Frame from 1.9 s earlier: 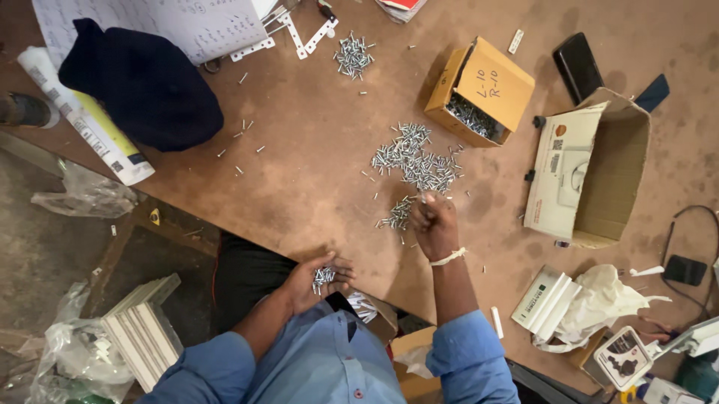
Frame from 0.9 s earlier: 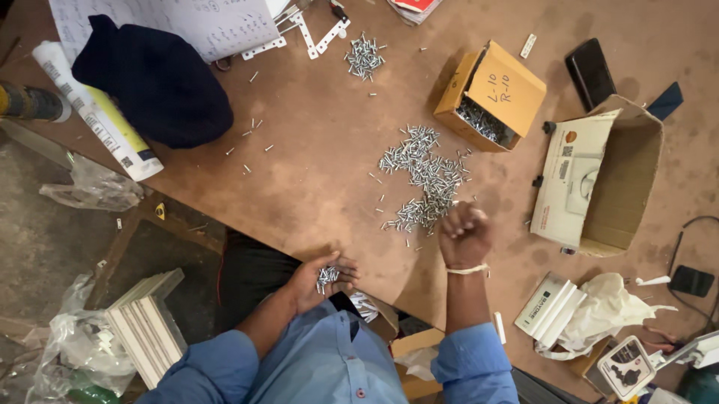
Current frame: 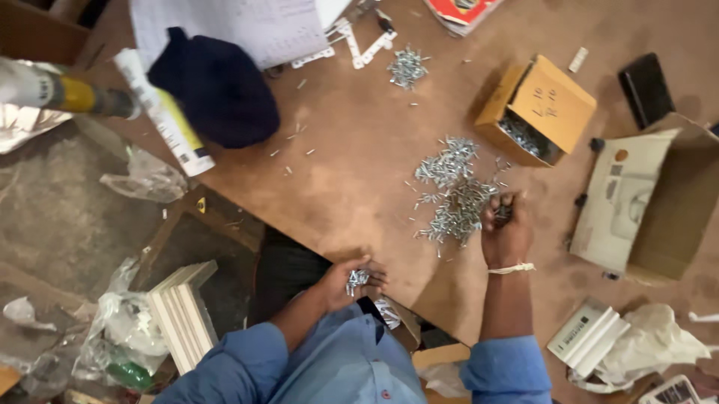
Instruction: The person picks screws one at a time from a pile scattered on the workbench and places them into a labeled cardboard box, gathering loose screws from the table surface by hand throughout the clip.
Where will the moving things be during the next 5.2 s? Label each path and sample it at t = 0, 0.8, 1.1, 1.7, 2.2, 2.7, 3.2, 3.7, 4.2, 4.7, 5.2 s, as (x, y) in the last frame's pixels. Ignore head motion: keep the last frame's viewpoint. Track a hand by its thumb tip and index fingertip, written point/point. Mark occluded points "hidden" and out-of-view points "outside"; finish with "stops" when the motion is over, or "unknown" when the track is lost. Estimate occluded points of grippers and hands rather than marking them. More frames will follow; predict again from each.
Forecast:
handful of silver screws: (357, 279) (362, 273) (355, 276) (377, 276) (411, 264) (407, 261) (424, 262) (473, 253) (523, 263) (528, 273) (532, 282)
small bunch of silver screws: (502, 211) (291, 143) stops
left hand: (368, 254)/(386, 269) (375, 245)/(398, 260) (370, 248)/(390, 251) (385, 246)/(412, 254) (420, 235)/(434, 247) (416, 232)/(428, 244) (434, 232)/(444, 244) (484, 220)/(497, 236) (537, 239)/(531, 257) (517, 285)/(535, 275) (333, 265)/(341, 252)
right hand: (508, 188)/(494, 197) (389, 159)/(388, 149) (448, 278)/(448, 280) (429, 317)/(431, 314) (472, 265)/(488, 253) (512, 260)/(524, 260) (497, 267)/(502, 259) (521, 320)/(537, 325) (514, 310)/(532, 318) (509, 319)/(533, 320) (507, 303)/(511, 299)

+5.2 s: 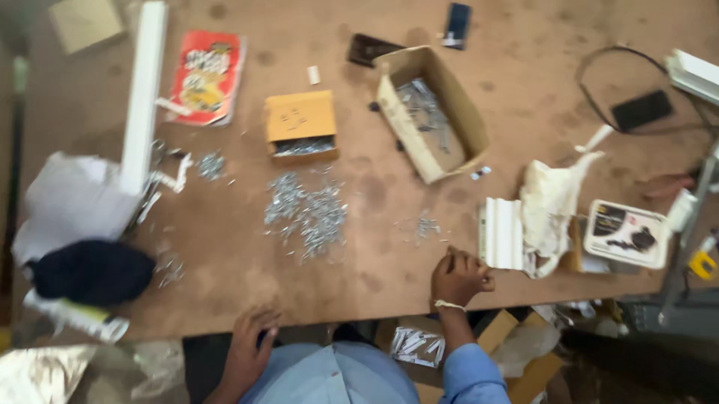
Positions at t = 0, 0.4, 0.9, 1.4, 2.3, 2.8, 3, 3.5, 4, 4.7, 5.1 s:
small bunch of silver screws: hidden hidden hidden (390, 255) hidden hidden (391, 245) (375, 238) hidden hidden hidden
left hand: (275, 330)/(276, 316) (285, 363)/(279, 349) (298, 355)/(289, 348) (297, 353)/(289, 345) (290, 352)/(284, 344) stops
right hand: (451, 255)/(452, 249) (376, 256)/(373, 250) (377, 253)/(373, 252) (387, 241)/(383, 244) (367, 237)/(369, 234) (359, 240)/(363, 236) (384, 229)/(381, 230) (362, 236)/(363, 233) (341, 258)/(342, 251) (328, 258)/(329, 253) (357, 242)/(354, 243)

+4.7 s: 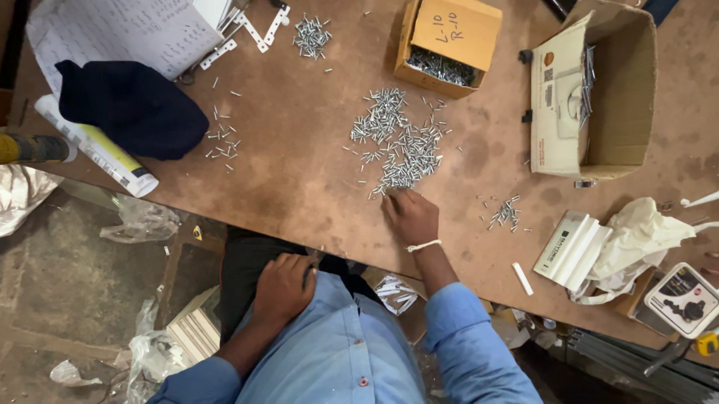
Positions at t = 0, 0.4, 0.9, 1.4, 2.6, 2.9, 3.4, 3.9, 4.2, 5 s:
small bunch of silver screws: hidden hidden (424, 211) hidden hidden (422, 202) (414, 203) (406, 205) (410, 207) (423, 215)
right hand: (386, 199)/(389, 194) (417, 194)/(412, 193) (418, 199)/(412, 201) (370, 199)/(373, 196) (389, 200)/(390, 200) (422, 188)/(413, 192) (374, 200)/(381, 195) (406, 193)/(396, 193) (368, 203)/(370, 200) (429, 204)/(425, 207)

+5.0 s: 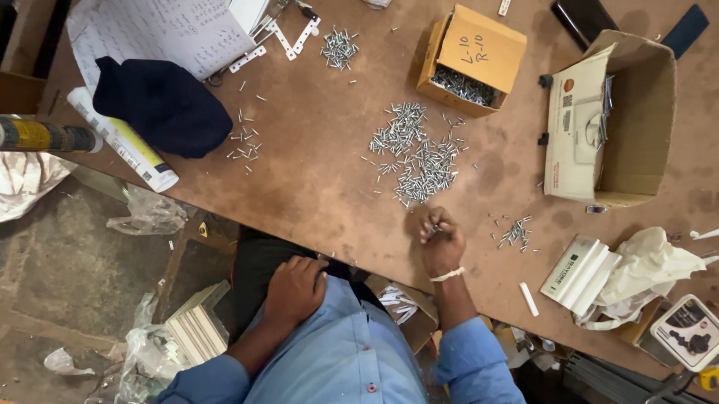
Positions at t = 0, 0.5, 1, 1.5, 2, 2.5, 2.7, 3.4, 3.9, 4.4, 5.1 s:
small bunch of silver screws: (434, 229) hidden hidden hidden hidden hidden (422, 225) hidden hidden (437, 227) (444, 211)
left hand: (324, 274)/(323, 265) (323, 224)/(342, 221) (337, 219)/(368, 220) (339, 217)/(375, 222) (342, 220)/(372, 221) stops
right hand: (440, 218)/(436, 221) (389, 203)/(389, 198) (401, 210)/(408, 206) (391, 231)/(392, 225) (393, 217)/(400, 217) (390, 201)/(395, 197) (409, 201)/(410, 204) (401, 203)/(406, 198) (421, 207)/(420, 208) (452, 213)/(438, 216) (439, 195)/(433, 193)

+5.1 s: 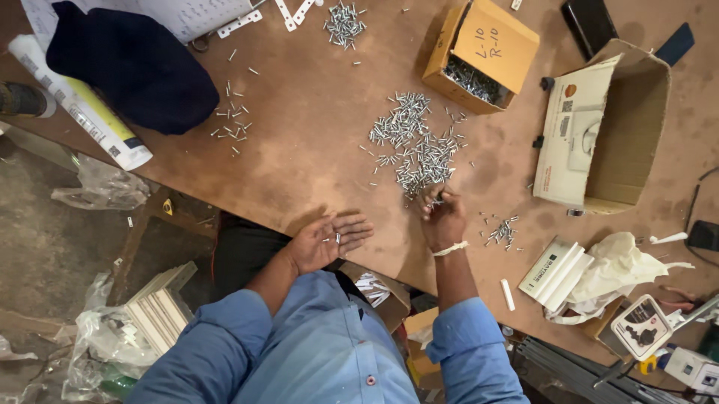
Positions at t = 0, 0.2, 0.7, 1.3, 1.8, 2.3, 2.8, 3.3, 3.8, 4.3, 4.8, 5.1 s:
left hand: (332, 213)/(363, 216) (332, 213)/(363, 217) (332, 212)/(363, 214) (335, 214)/(366, 218) (337, 216)/(367, 217) (336, 214)/(365, 216) (336, 215)/(366, 218) (336, 216)/(366, 220) (343, 229)/(362, 216) (341, 229)/(364, 219) (342, 225)/(368, 222) (335, 217)/(364, 209)
right hand: (431, 189)/(425, 186) (413, 191)/(415, 187) (391, 201)/(396, 192) (387, 209)/(389, 200) (385, 220)/(389, 210) (406, 205)/(400, 204) (408, 209)/(399, 207) (375, 193)/(378, 185) (397, 213)/(397, 210) (426, 193)/(430, 187) (413, 207)/(413, 196) (413, 219)/(415, 210)

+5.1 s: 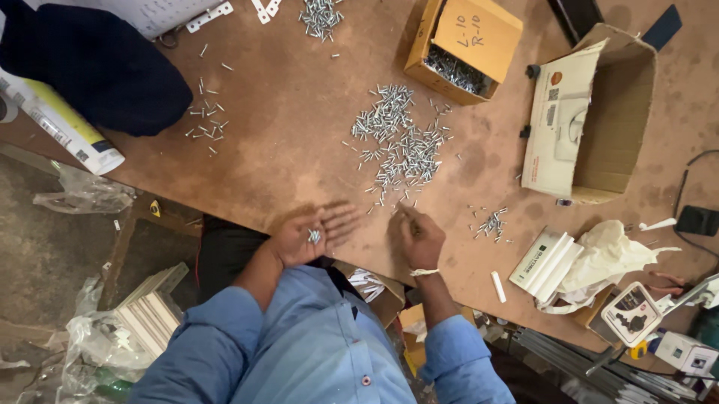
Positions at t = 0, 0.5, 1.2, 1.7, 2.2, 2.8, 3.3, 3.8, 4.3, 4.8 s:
few silver screws: (313, 236) (295, 185) stops
left hand: (321, 215)/(351, 206) (284, 148)/(324, 141) (278, 139)/(328, 143) (275, 140)/(325, 144) (273, 141)/(321, 145) (275, 139)/(325, 145) stops
right hand: (402, 214)/(403, 204) (397, 202)/(403, 197) (445, 228)/(442, 220) (401, 208)/(405, 202) (410, 403)/outside (392, 206)/(397, 204) (384, 196)/(390, 194) (397, 213)/(401, 204) (415, 210)/(412, 217) (402, 215)/(407, 207)

